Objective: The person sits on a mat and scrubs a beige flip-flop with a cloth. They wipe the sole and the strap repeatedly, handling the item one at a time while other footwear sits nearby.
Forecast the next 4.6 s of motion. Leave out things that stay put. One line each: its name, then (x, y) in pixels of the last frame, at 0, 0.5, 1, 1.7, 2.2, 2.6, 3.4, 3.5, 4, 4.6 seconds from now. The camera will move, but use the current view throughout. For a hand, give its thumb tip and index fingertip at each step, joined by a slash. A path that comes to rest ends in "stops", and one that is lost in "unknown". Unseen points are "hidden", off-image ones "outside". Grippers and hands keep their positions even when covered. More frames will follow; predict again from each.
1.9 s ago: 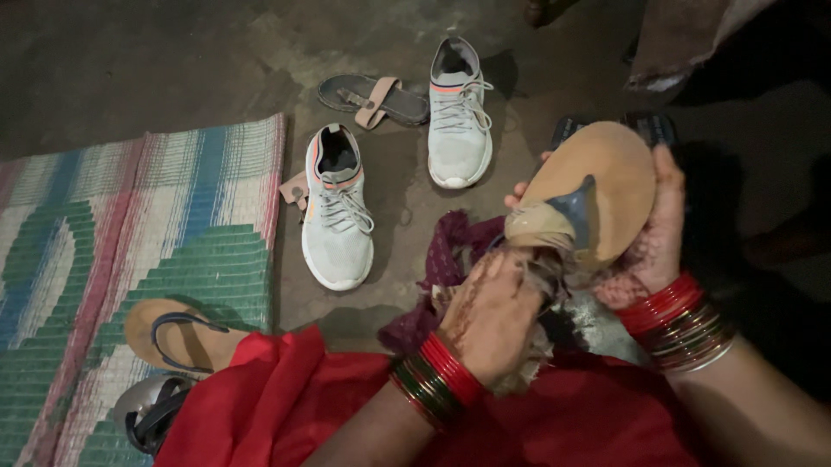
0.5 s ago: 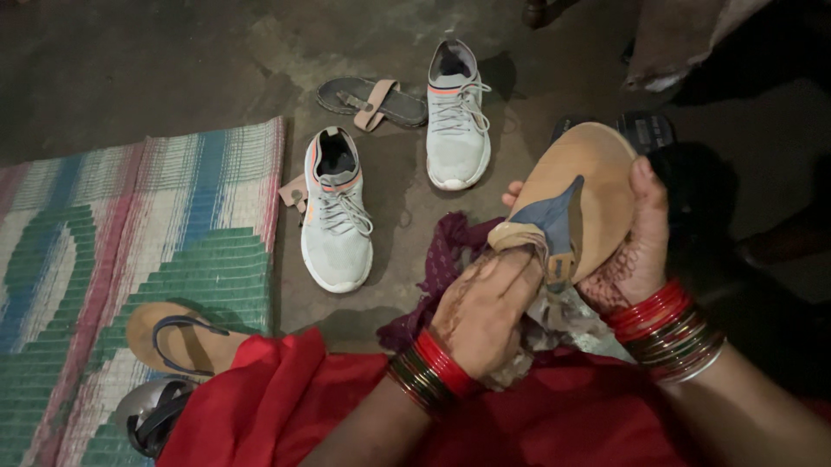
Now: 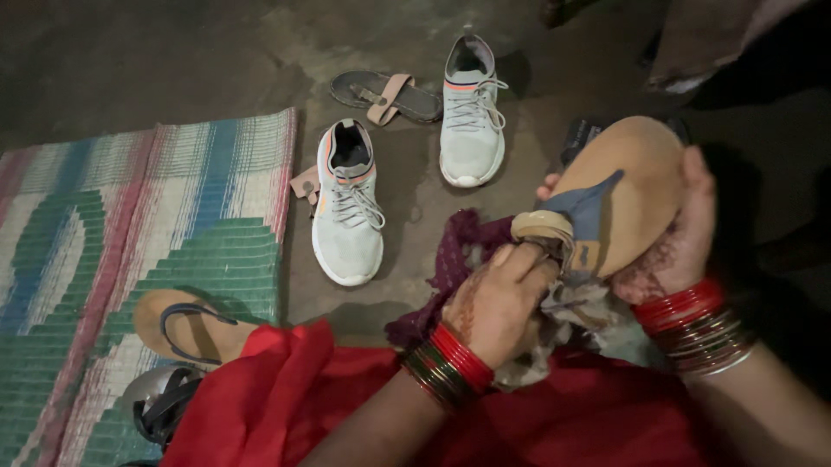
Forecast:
beige flip-flop with blue strap: (602, 210) (593, 214) (594, 214) (580, 220) (570, 225) (563, 235) (609, 206) (608, 207) (602, 212) (574, 228)
beige patterned cleaning cloth: (558, 283) (562, 280) (551, 285) (547, 293) (542, 305) (528, 310) (522, 294) (522, 294) (527, 304) (526, 318)
left hand: (532, 307)/(555, 265) (542, 300)/(569, 260) (529, 296)/(556, 264) (531, 309)/(549, 271) (531, 304)/(538, 251) (529, 297)/(530, 266) (533, 263)/(495, 239) (523, 262)/(469, 222) (523, 284)/(503, 251) (531, 288)/(540, 241)
right hand: (703, 147)/(587, 151) (688, 152)/(577, 158) (692, 154)/(581, 152) (662, 155)/(561, 169) (634, 165)/(560, 168) (626, 172)/(568, 163) (713, 147)/(611, 136) (714, 147)/(610, 138) (696, 154)/(599, 146) (648, 165)/(564, 166)

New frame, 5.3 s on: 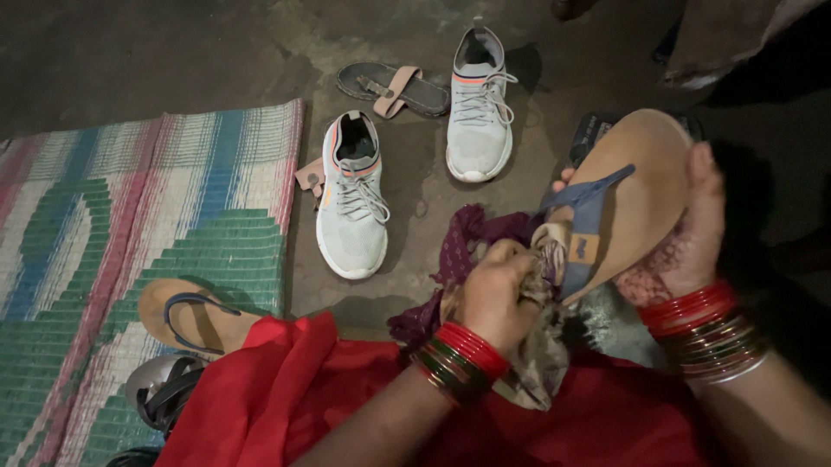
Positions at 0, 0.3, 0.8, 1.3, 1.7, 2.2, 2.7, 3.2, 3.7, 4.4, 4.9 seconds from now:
beige flip-flop with blue strap: (610, 211) (594, 218) (632, 197) (620, 202) (585, 223) (583, 225) (609, 211) (581, 230) (611, 210) stops
left hand: (528, 302)/(543, 255) (541, 279)/(541, 240) (521, 301)/(542, 266) (526, 306)/(537, 272) (548, 291)/(551, 245) (542, 289)/(562, 251) (545, 306)/(562, 277) (542, 313)/(544, 280) (549, 248)/(569, 237) (565, 287)/(573, 247) (561, 281)/(571, 253)
right hand: (713, 147)/(602, 142) (691, 156)/(582, 151) (749, 136)/(620, 138) (724, 142)/(612, 138) (663, 164)/(579, 160) (667, 161)/(575, 155) (695, 144)/(587, 144) (652, 164)/(575, 158) (708, 141)/(600, 139) (691, 151)/(591, 147) (700, 147)/(597, 142)

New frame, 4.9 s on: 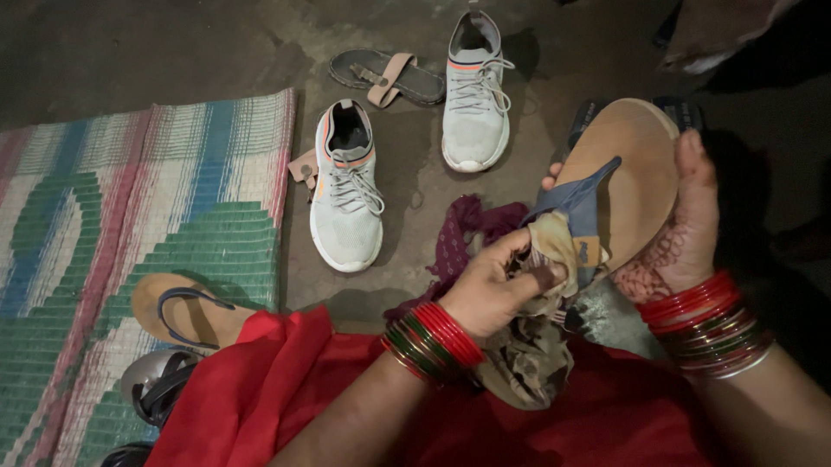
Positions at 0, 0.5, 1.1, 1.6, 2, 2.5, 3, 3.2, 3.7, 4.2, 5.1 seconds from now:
beige flip-flop with blue strap: (602, 205) (600, 206) (586, 215) (610, 203) (577, 223) (572, 228) (573, 228) (605, 202) (603, 205) (602, 207) (593, 211)
beige patterned cleaning cloth: (536, 313) (536, 315) (535, 329) (538, 324) (527, 321) (521, 320) (522, 316) (537, 315) (543, 316) (546, 303) (537, 306)
left hand: (557, 274)/(567, 246) (556, 294)/(566, 262) (547, 278)/(548, 239) (518, 304)/(530, 272) (534, 293)/(548, 255) (532, 278)/(535, 243) (530, 277)/(537, 253) (517, 295)/(523, 260) (527, 296)/(543, 260) (540, 286)/(558, 246) (534, 282)/(551, 251)
right hand: (701, 135)/(594, 130) (696, 139)/(589, 138) (668, 139)/(565, 147) (714, 127)/(599, 137) (655, 151)/(570, 152) (652, 154)/(572, 150) (650, 154)/(564, 153) (703, 132)/(593, 132) (701, 130)/(590, 137) (690, 136)/(594, 131) (686, 136)/(580, 158)

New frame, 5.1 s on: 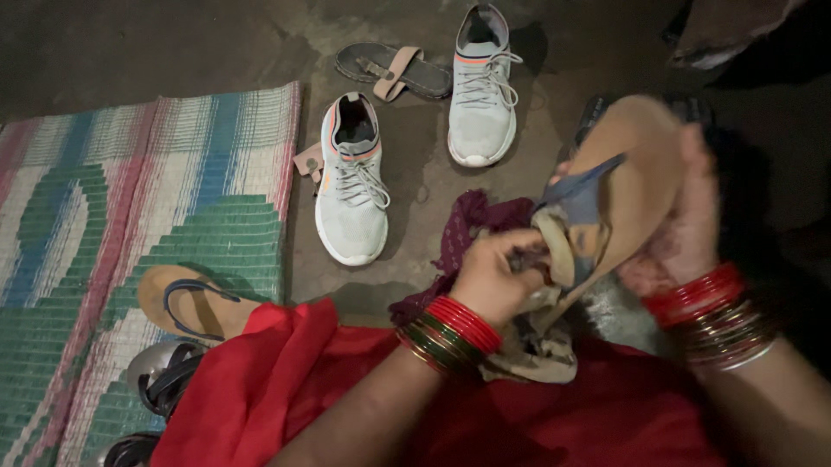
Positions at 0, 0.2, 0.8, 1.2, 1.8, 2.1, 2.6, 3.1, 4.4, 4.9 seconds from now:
beige flip-flop with blue strap: (602, 205) (584, 216) (592, 212) (573, 226) (584, 219) (601, 209) (599, 207) (574, 223) (606, 198) (587, 207)
left hand: (541, 276)/(558, 245) (530, 270)/(547, 247) (530, 286)/(547, 258) (521, 273)/(539, 245) (515, 280)/(538, 240) (534, 277)/(545, 238) (539, 290)/(555, 250) (529, 267)/(535, 223) (529, 283)/(525, 257) (545, 267)/(542, 240)
right hand: (701, 129)/(590, 152) (659, 144)/(576, 147) (680, 133)/(561, 165) (640, 150)/(564, 153) (662, 142)/(578, 146) (703, 125)/(595, 138) (695, 121)/(588, 135) (636, 150)/(565, 148) (698, 136)/(599, 133) (673, 141)/(584, 137)

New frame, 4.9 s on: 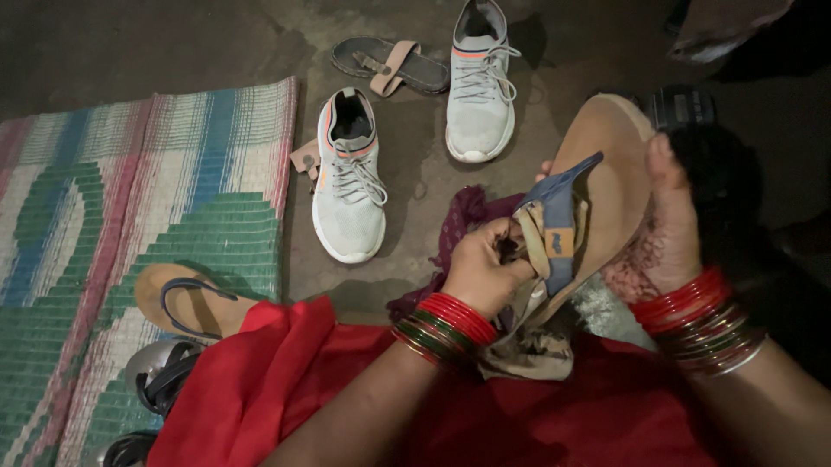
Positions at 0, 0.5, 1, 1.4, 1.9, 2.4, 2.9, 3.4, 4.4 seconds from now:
beige flip-flop with blue strap: (584, 205) (587, 203) (610, 190) (577, 213) (573, 215) (583, 208) (601, 196) (602, 194) (567, 225)
left hand: (543, 265)/(539, 238) (536, 267)/(531, 241) (532, 297)/(533, 249) (537, 281)/(539, 244) (542, 268)/(542, 240) (545, 275)/(549, 245) (544, 284)/(550, 254) (536, 291)/(538, 259) (533, 276)/(533, 240)
right hand: (671, 137)/(582, 134) (679, 128)/(587, 128) (707, 125)/(602, 121) (649, 144)/(572, 141) (644, 148)/(572, 141) (661, 140)/(579, 137) (689, 129)/(591, 129) (692, 130)/(597, 124) (617, 152)/(555, 155)

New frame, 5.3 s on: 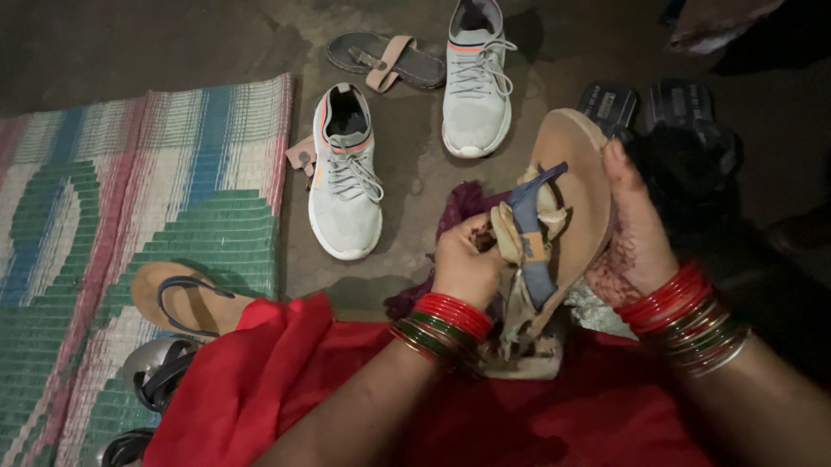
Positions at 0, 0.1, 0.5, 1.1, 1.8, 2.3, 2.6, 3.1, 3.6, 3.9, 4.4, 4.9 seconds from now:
beige flip-flop with blue strap: (558, 217) (558, 219) (569, 214) (573, 211) (573, 207) (557, 227) (572, 207) (569, 216) (565, 219) (581, 205) (575, 210) (568, 215)
beige patterned cleaning cloth: (515, 270) (515, 271) (535, 290) (537, 288) (528, 279) (533, 305) (521, 272) (544, 299) (536, 301) (540, 285) (544, 299) (535, 304)
left hand: (520, 243)/(523, 220) (520, 245)/(521, 220) (549, 279)/(555, 251) (541, 271)/(545, 242) (536, 265)/(545, 236) (514, 292)/(521, 268) (530, 253)/(540, 236) (544, 288)/(554, 269) (519, 293)/(526, 269) (552, 279)/(559, 261) (553, 287)/(556, 262) (519, 288)/(530, 259)
right hand: (621, 140)/(550, 144) (623, 144)/(553, 142) (635, 144)/(561, 146) (651, 136)/(567, 133) (655, 132)/(562, 133) (601, 165)/(545, 162) (661, 134)/(559, 133) (639, 144)/(558, 143) (625, 151)/(553, 150) (663, 136)/(560, 139) (654, 140)/(559, 141) (639, 148)/(562, 142)

